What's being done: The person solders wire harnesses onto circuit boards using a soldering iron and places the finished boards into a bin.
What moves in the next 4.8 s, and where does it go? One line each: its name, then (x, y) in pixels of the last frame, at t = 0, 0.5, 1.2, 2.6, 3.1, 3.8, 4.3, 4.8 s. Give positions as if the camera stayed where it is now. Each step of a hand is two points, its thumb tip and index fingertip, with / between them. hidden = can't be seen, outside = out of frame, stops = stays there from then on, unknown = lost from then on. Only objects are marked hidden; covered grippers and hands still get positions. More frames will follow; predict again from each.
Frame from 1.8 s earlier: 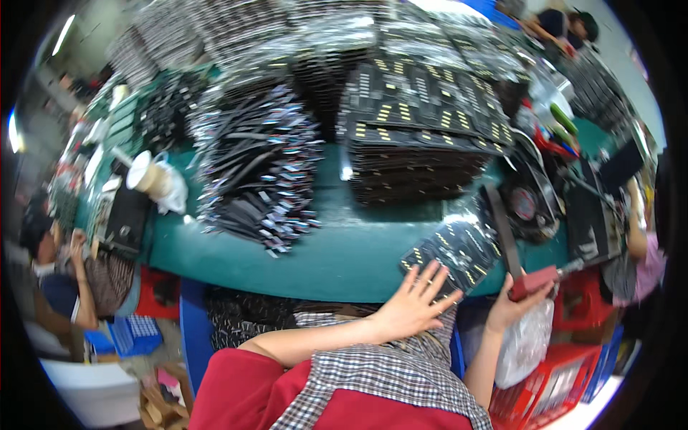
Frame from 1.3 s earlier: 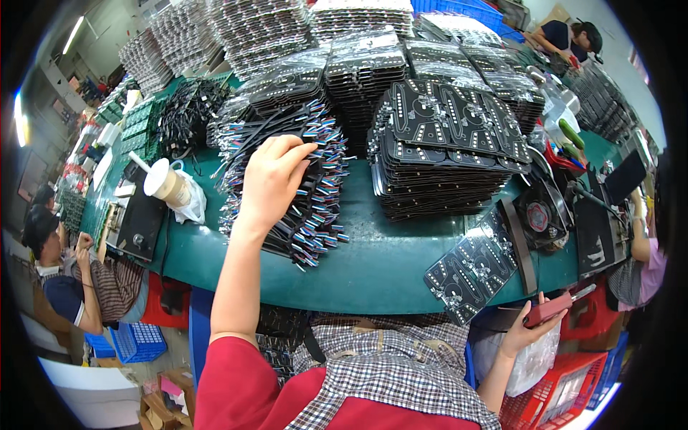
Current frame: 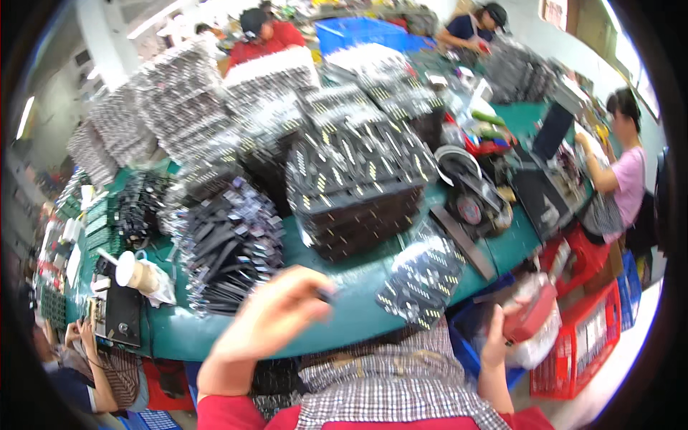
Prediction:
red soldering gun: (530, 313) (491, 306) (467, 324) (480, 352) (475, 359) stops
black wire harness: (323, 296) (426, 325) (416, 338) (390, 327) stops
left hand: (319, 300)/(327, 291) (436, 325)/(440, 321) (426, 337)/(432, 335) (386, 333)/(391, 318) (386, 335)/(391, 319) (381, 344)/(392, 315) stops
right hand: (502, 308)/(538, 297) (446, 325)/(472, 297) (438, 334)/(489, 290) (457, 375)/(462, 341) (448, 384)/(453, 353) stops

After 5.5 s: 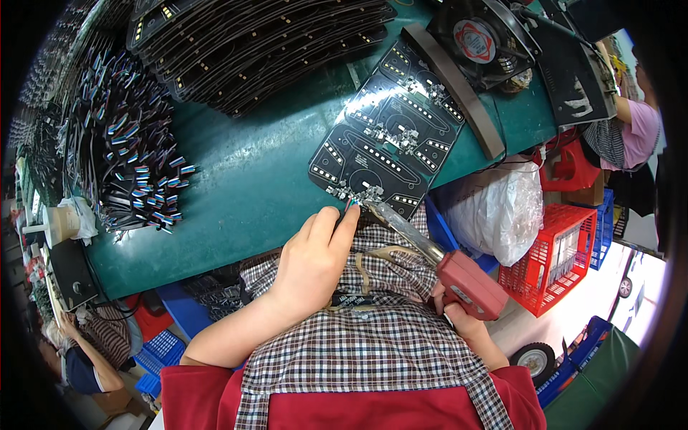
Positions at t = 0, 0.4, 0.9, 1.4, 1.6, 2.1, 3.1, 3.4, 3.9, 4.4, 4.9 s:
red soldering gun: (471, 284) (462, 283) (467, 286) (461, 294) (456, 291) (461, 290) (487, 250) (487, 250) (490, 246) (491, 261) (493, 244)
black wire harness: (343, 215) (342, 217) (345, 215) (347, 215) (347, 215) (349, 211) (331, 257) (331, 257) (331, 257) hidden hidden
black wire harness: hidden hidden hidden hidden hidden hidden hidden (100, 135) (55, 162) (289, 205) (301, 221)
left hand: (335, 248)/(352, 205) (335, 241)/(353, 210) (340, 244)/(353, 206) (342, 243)/(353, 206) (342, 243)/(353, 207) (343, 242)/(353, 206) (98, 160)/(86, 149) (106, 149)/(93, 130) (50, 170)/(53, 147) (364, 183)/(379, 157) (363, 190)/(380, 153)
right hand: (435, 309)/(440, 262) (426, 304)/(436, 265) (433, 311)/(440, 264) (423, 312)/(439, 271) (420, 309)/(440, 266) (426, 310)/(442, 269) (467, 277)/(463, 242) (465, 274)/(465, 242) (470, 267)/(469, 234) (463, 283)/(465, 241) (460, 270)/(466, 220)

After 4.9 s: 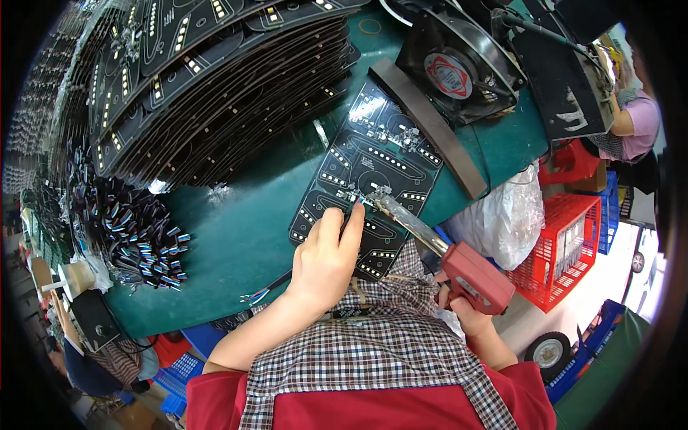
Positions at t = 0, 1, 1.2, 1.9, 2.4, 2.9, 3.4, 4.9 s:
black wire harness: (288, 276) (286, 277) (286, 276) (285, 276) (285, 278) (287, 281) (287, 279) (303, 261)
left hand: (344, 239)/(355, 204) (357, 230)/(359, 209) (357, 230)/(360, 209) (349, 241)/(358, 205) (353, 239)/(359, 207) (349, 240)/(361, 206) (354, 240)/(363, 208) (359, 234)/(362, 208)
right hand: (441, 306)/(451, 252) (431, 302)/(450, 251) (443, 305)/(452, 251) (439, 304)/(450, 254) (453, 303)/(456, 249) (437, 299)/(454, 249) (442, 304)/(451, 253) (439, 292)/(439, 271)

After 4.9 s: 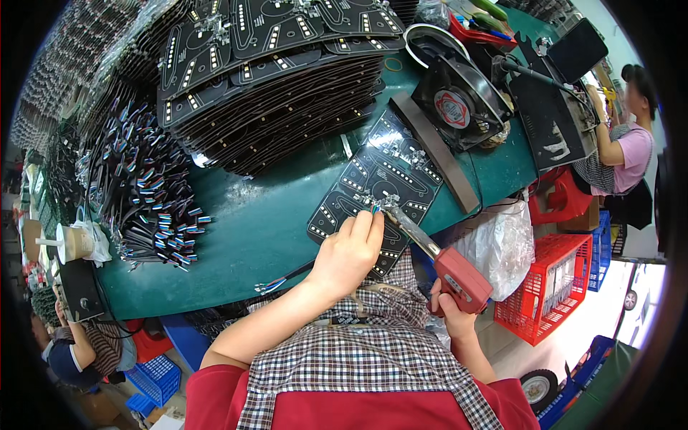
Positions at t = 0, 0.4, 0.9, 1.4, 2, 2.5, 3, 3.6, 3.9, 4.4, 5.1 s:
red soldering gun: (462, 279) (459, 282) (481, 272) (477, 276) (480, 277) (492, 246) (485, 235) (479, 242) (490, 235) (486, 232) (481, 242)
black wire harness: (306, 268) (306, 268) (326, 258) (346, 249) (346, 249) hidden hidden hidden hidden hidden hidden
black wire harness: hidden hidden hidden (98, 186) (368, 175) (318, 216) (317, 217) (318, 217) (318, 216) (319, 215) hidden
left hand: (368, 238)/(374, 214) (366, 238)/(378, 212) (337, 225)/(329, 198) (103, 181)/(97, 171) (377, 183)/(380, 162) (381, 197)/(396, 165) stops
right hand: (436, 296)/(436, 280) (436, 295)/(441, 270) (458, 288)/(464, 262) (454, 293)/(458, 270) (453, 295)/(459, 261) (465, 264)/(468, 226) (462, 256)/(463, 220) (452, 260)/(462, 222) (464, 259)/(465, 220) (471, 248)/(462, 229) (454, 261)/(463, 223)

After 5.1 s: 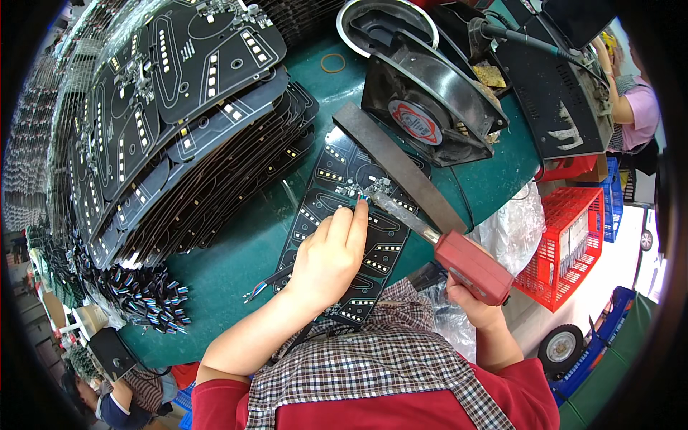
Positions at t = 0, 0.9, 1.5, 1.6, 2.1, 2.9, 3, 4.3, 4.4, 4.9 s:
red soldering gun: (473, 267) (477, 267) (485, 268) (483, 268) (474, 267) (474, 273) (480, 273) (521, 285) (562, 311) (578, 280)
black wire harness: hidden (283, 284) (276, 295) (277, 293) (280, 288) (281, 290) (282, 289) (278, 291) (279, 289) (346, 218)
right hand: (441, 294)/(452, 243) (448, 296)/(453, 244) (450, 298)/(456, 247) (454, 296)/(458, 244) (446, 294)/(454, 247) (437, 298)/(453, 251) (438, 300)/(452, 251) (492, 311)/(497, 261) (527, 338)/(541, 280) (539, 315)/(576, 222)

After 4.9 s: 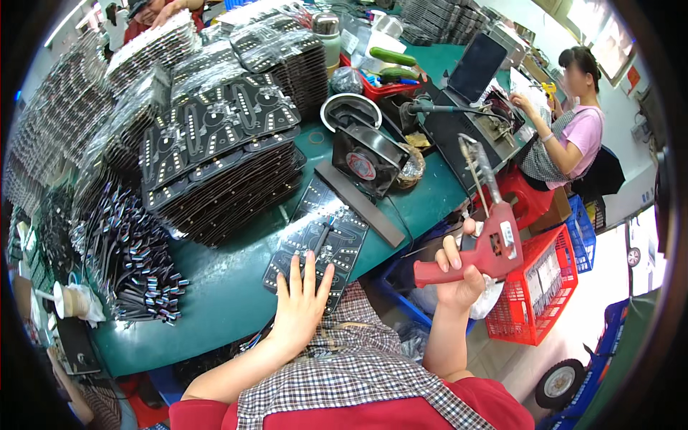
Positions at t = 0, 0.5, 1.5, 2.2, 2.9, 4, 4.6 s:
red soldering gun: (497, 243) (411, 231) (454, 224) (471, 266) (462, 272) (463, 281) (472, 272)
black circuit board panel: (318, 243) (302, 273) outside hidden hidden hidden hidden
black circuit board panel: (218, 120) (218, 120) (218, 120) (218, 120) (226, 115) (309, 250) (281, 261)
left hand: (316, 299)/(328, 264) (313, 309)/(325, 283) outside (219, 249)/(174, 200) (207, 157)/(213, 129) (290, 271)/(305, 243) (230, 265)/(224, 258)
right hand: (468, 270)/(483, 210) (391, 234)/(429, 215) (425, 221)/(469, 205) (447, 259)/(494, 250) (440, 267)/(486, 256) (438, 274)/(486, 263) (446, 266)/(485, 255)

